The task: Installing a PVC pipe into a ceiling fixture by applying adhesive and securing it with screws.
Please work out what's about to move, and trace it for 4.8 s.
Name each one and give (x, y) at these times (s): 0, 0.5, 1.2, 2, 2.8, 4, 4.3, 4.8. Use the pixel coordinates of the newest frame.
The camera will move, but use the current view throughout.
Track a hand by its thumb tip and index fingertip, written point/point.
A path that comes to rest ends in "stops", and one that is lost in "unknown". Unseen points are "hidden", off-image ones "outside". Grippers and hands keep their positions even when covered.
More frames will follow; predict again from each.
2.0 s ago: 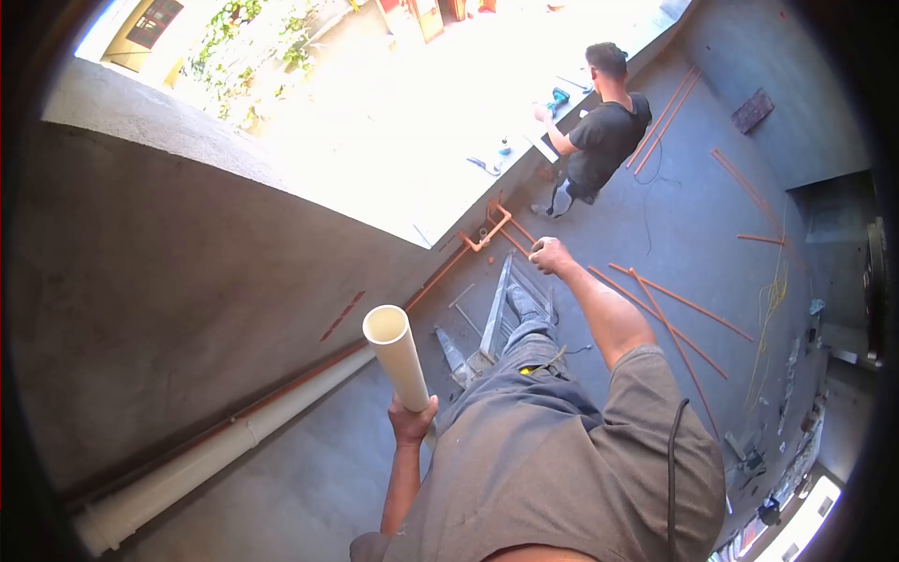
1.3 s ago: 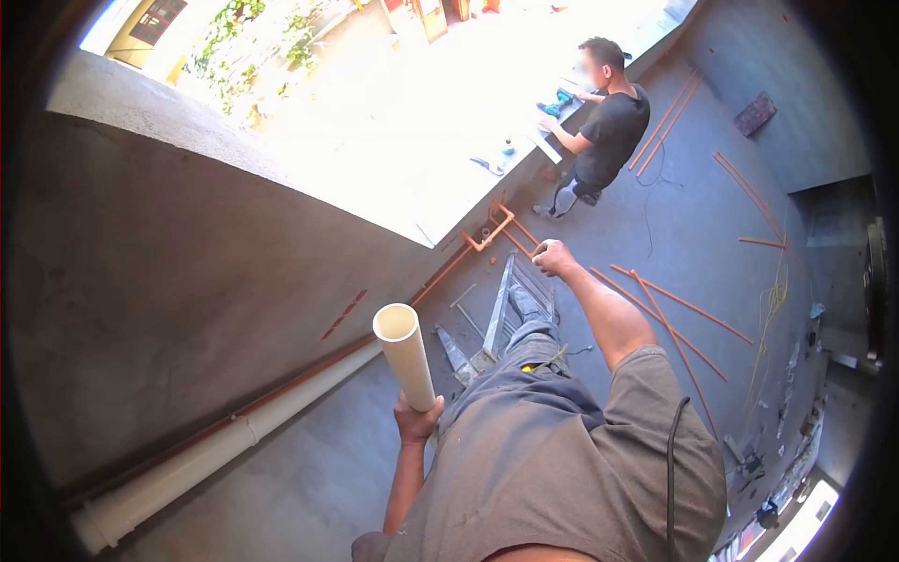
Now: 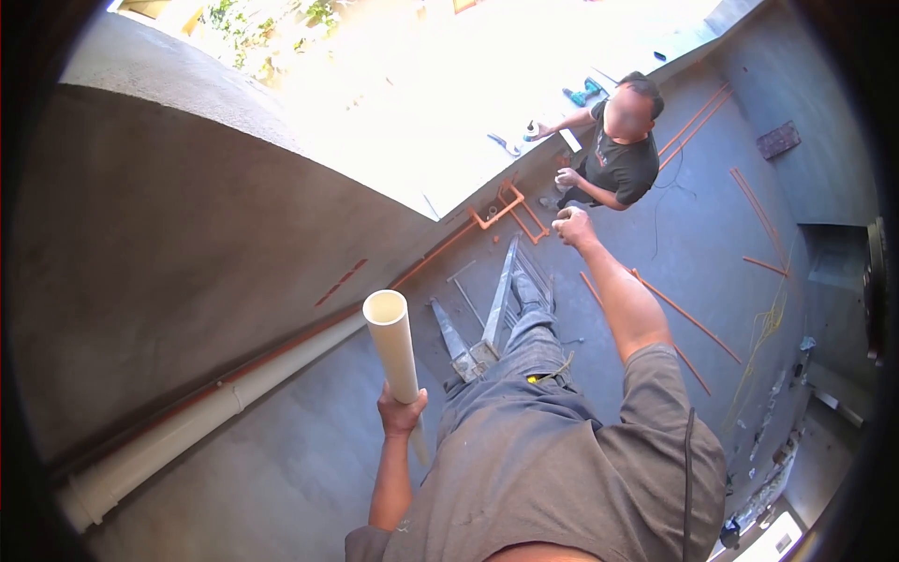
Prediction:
long white PVC pipe: (403, 385) (408, 388) (402, 379) (394, 366) (404, 344) (381, 347) (374, 370) (368, 413)
wooden-handled glue brush: hidden hidden (532, 197) (525, 185) (543, 174) (417, 203) (409, 212) (338, 261)
left hand: (424, 391)/(405, 383) (426, 395)/(409, 387) (420, 377)/(401, 370) (407, 372)/(388, 367) (414, 356)/(397, 350) (389, 356)/(374, 350) (384, 379)/(369, 372) (378, 420)/(362, 415)
right hand: (555, 225)/(557, 219) (560, 189)/(570, 171) (528, 204)/(527, 198) (519, 187)/(522, 184) (546, 163)/(547, 169) (434, 180)/(437, 183) (418, 191)/(420, 194) (331, 222)/(333, 225)

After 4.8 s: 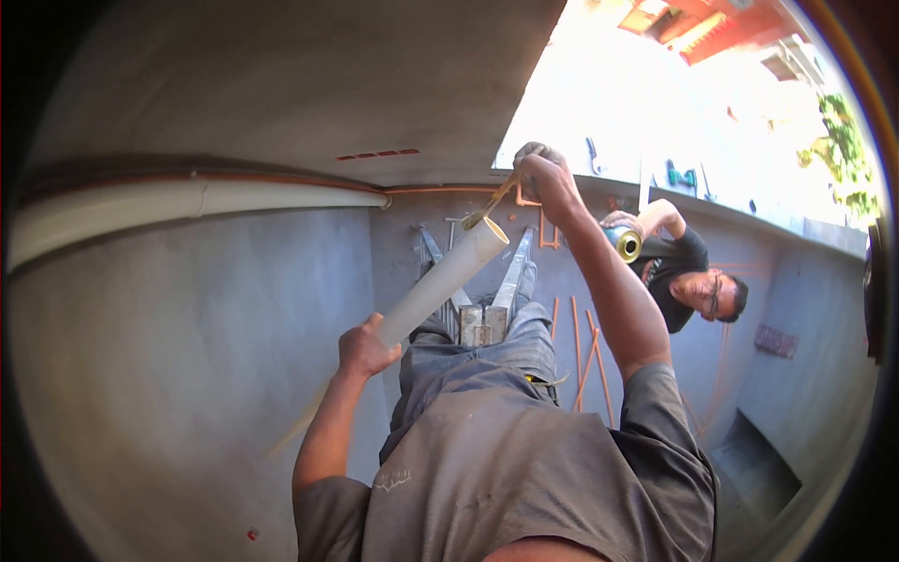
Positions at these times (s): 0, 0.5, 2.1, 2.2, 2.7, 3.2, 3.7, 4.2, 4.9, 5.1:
long white PVC pipe: (391, 330) (323, 333) (293, 333) (292, 329) (293, 325) (290, 340) (275, 357) (302, 333) (288, 324) (286, 328)
wooden-handled glue brush: (497, 195) (317, 163) hidden hidden hidden hidden hidden (607, 233) (633, 263) (635, 263)
left hand: (397, 343)/(383, 328) (325, 339)/(311, 335) (309, 366)/(303, 365) (307, 362)/(301, 361) (303, 351)/(296, 352) (307, 358)/(294, 356) (286, 358)/(274, 356) (319, 332)/(301, 321) (311, 324)/(286, 305) (310, 328)/(284, 310)
right hand: (523, 161)/(517, 163) (305, 133)/(319, 123) unknown

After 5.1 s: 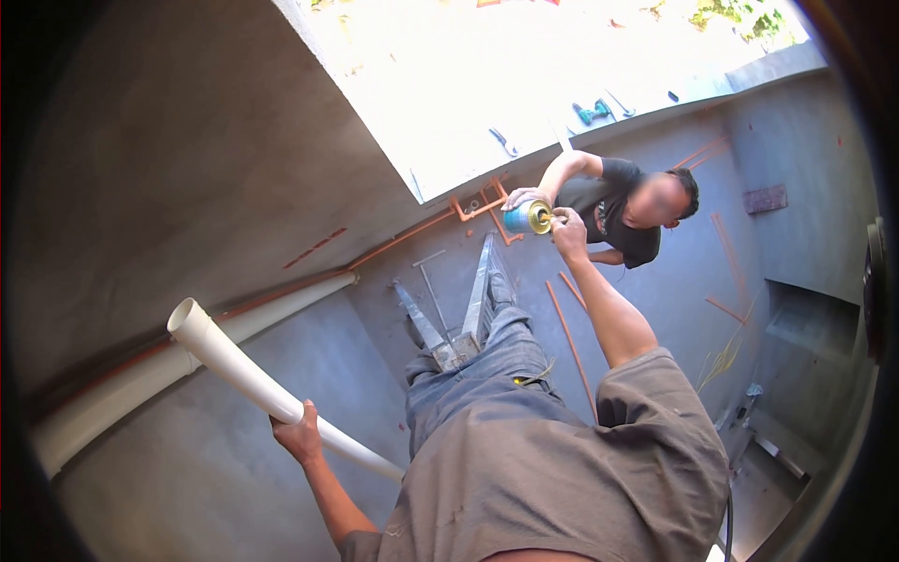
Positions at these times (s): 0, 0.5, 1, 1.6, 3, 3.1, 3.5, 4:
long white PVC pipe: (289, 410) (251, 439) (173, 505) (50, 379) hidden hidden hidden hidden
left hand: (307, 402)/(282, 397) (262, 428)/(251, 432) (155, 512)/(151, 503) unknown
right hand: (554, 216)/(556, 208) (477, 264)/(476, 259) (309, 378)/(313, 366) (268, 103)/(234, 106) unknown

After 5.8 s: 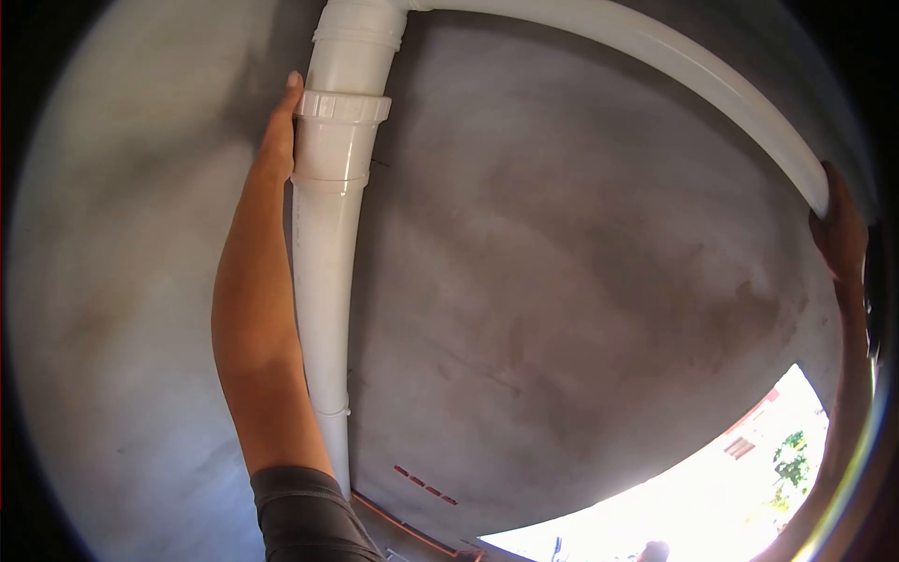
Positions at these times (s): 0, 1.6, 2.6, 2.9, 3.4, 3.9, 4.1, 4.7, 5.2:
long white PVC pipe: (716, 77) (797, 177) (778, 183) (771, 177) (788, 192) (774, 184) (771, 178) (771, 178) hidden
left hand: (284, 84)/(326, 90) (364, 66)/(345, 31) (696, 108)/(708, 69) (692, 104)/(706, 60) (732, 131)/(747, 78) (694, 105)/(691, 43) (690, 102)/(697, 45) (696, 101)/(712, 51) unknown
right hand: (829, 206)/(828, 158) (791, 178)/(791, 147) unknown

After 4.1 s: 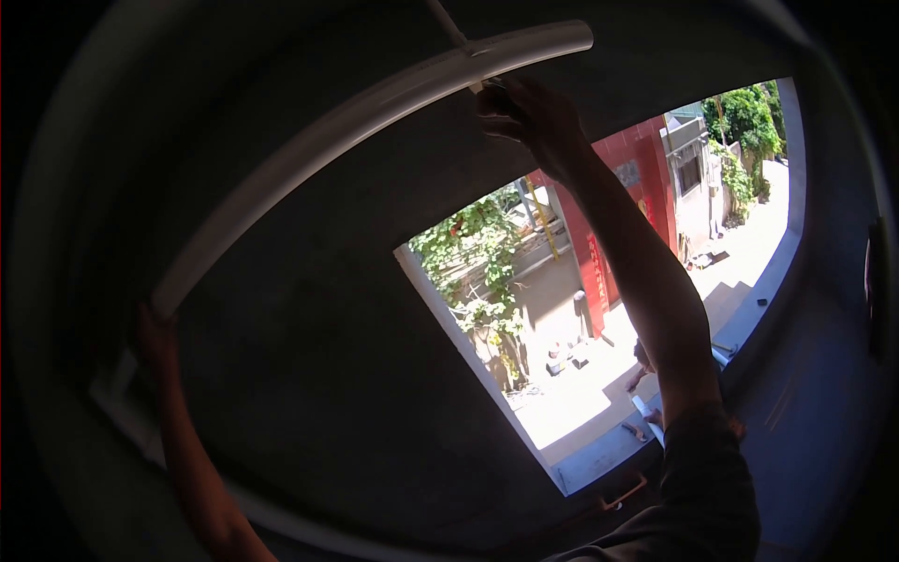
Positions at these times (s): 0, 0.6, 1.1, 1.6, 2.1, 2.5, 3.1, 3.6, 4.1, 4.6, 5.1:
long white PVC pipe: (295, 157) (295, 157) (325, 138) (350, 127) (367, 117) stops
white pipe hanger clamp: (478, 83) (482, 67) (475, 61) (475, 61) (482, 68) stops
small metal screw: (494, 81) (506, 52) (492, 50) (492, 52) (490, 60) (482, 65) stops
left hand: (168, 315)/(141, 298) (165, 317)/(141, 297) (452, 63)/(433, 34) (463, 67)/(464, 49) (468, 63)/(475, 46) (464, 67)/(470, 47) (467, 66)/(471, 46) (461, 63)/(468, 46) (462, 64)/(469, 46) (471, 59)/(477, 44) (472, 64)/(473, 48)
right hand: (515, 81)/(493, 84) (515, 62)/(493, 60) (506, 56)/(483, 57) (511, 55)/(487, 59) (510, 63)/(487, 64) (487, 80)/(486, 76) (487, 69)/(483, 63) (479, 68)/(486, 62) (491, 67)/(498, 61) (491, 67)/(512, 58) (491, 67)/(514, 57)

